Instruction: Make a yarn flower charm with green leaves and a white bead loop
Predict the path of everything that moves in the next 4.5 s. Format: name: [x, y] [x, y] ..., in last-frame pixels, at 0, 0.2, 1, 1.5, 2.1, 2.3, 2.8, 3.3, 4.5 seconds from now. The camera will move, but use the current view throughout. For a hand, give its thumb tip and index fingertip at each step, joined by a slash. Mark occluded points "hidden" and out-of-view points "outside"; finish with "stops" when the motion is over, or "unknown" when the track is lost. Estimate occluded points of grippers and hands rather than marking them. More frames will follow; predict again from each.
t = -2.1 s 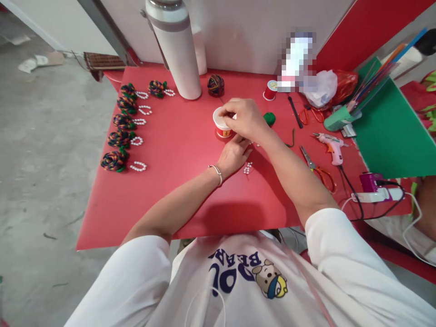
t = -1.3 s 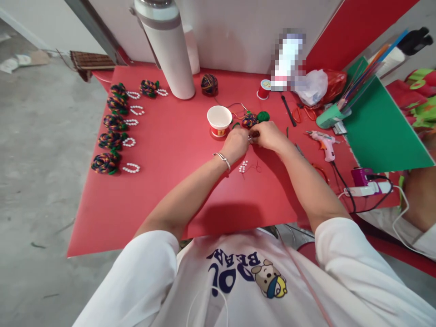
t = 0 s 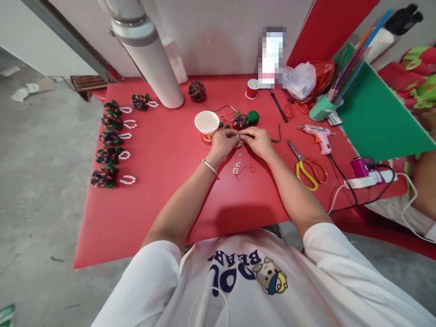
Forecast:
loose white beads: [238, 137] [241, 137] [205, 110] hidden hidden hidden hidden hidden hidden
left hand: [243, 140]/[241, 135] [243, 138]/[242, 134] [207, 88]/[207, 101] [208, 85]/[214, 105] [236, 154]/[239, 157] [234, 153]/[238, 156] [235, 154]/[239, 156] [235, 153]/[240, 155] [237, 156]/[241, 157]
right hand: [241, 136]/[235, 135] [242, 136]/[237, 135] [206, 106]/[201, 109] [219, 110]/[216, 112] [251, 135]/[247, 132] [252, 134]/[246, 135] [252, 131]/[247, 129] [215, 115]/[214, 117] [211, 119]/[207, 120]

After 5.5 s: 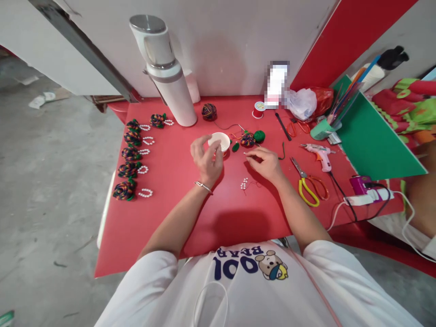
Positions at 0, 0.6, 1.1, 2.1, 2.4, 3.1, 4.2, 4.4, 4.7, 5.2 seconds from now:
left hand: [220, 148]/[222, 144] [238, 161]/[243, 160] stops
right hand: [247, 156]/[244, 157] [238, 135]/[232, 132] [237, 139]/[231, 138] [249, 156]/[245, 155] [247, 151]/[242, 152] [240, 143]/[235, 143] [234, 136]/[230, 136] [244, 147]/[239, 146] [245, 152]/[240, 149] [224, 136]/[221, 137]

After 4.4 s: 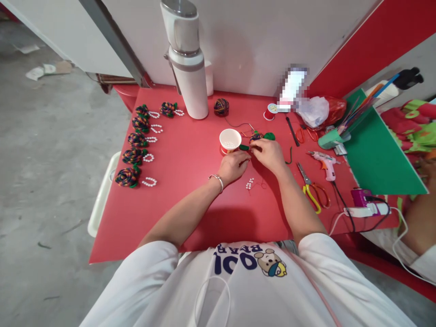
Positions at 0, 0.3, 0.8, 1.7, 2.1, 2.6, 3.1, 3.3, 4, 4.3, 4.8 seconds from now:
left hand: [245, 160]/[251, 159] [246, 160]/[251, 159] [245, 160]/[251, 159] [246, 160]/[250, 160] [246, 160]/[251, 159] [245, 159]/[250, 158] [244, 164]/[248, 164] [246, 181]/[250, 181] [253, 173]/[247, 174] [252, 173]/[243, 173] [254, 180]/[246, 173]
right hand: [253, 147]/[248, 145] [253, 152]/[248, 149] [237, 134]/[233, 134] [268, 149]/[263, 146] [257, 137]/[252, 136] [251, 143]/[247, 145] [256, 185]/[256, 182] [255, 187]/[252, 185] [254, 171]/[253, 173] [252, 169]/[249, 171] [276, 169]/[273, 164]

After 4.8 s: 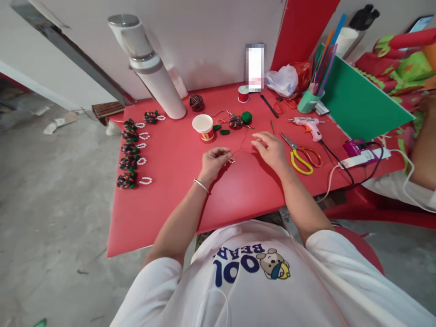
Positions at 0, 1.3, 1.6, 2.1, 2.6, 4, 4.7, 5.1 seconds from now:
scissors with yellow and red handles: [299, 153] [273, 163] [252, 175] [245, 173] [243, 173] [285, 149] [292, 149] [292, 149]
white bead strand on red thread: [231, 160] [219, 160] [219, 161] [220, 162] [219, 159] [226, 159] [222, 159] [220, 151]
left hand: [235, 154]/[228, 152] [223, 150]/[218, 147] [223, 151]/[218, 148] [223, 152]/[219, 147] [225, 150]/[219, 144] [229, 152]/[221, 142] [224, 149]/[218, 143] [223, 143]/[218, 142]
right hand: [256, 141]/[253, 138] [262, 164]/[261, 153] [244, 166]/[239, 175] [235, 162]/[231, 172] [233, 161]/[229, 171] [282, 154]/[289, 141] [250, 137]/[249, 132] [219, 143]/[220, 145]

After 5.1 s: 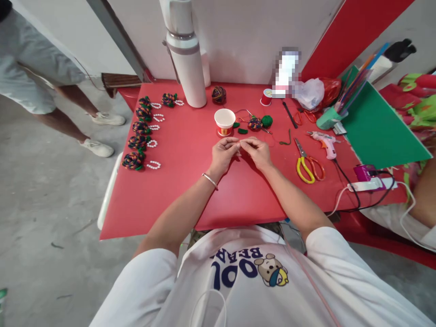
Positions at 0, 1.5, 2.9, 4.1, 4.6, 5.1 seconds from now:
left hand: [243, 143]/[236, 140] [241, 141]/[237, 145] [246, 147]/[242, 149] [246, 145]/[242, 148] [245, 143]/[242, 149] [245, 143]/[241, 151]

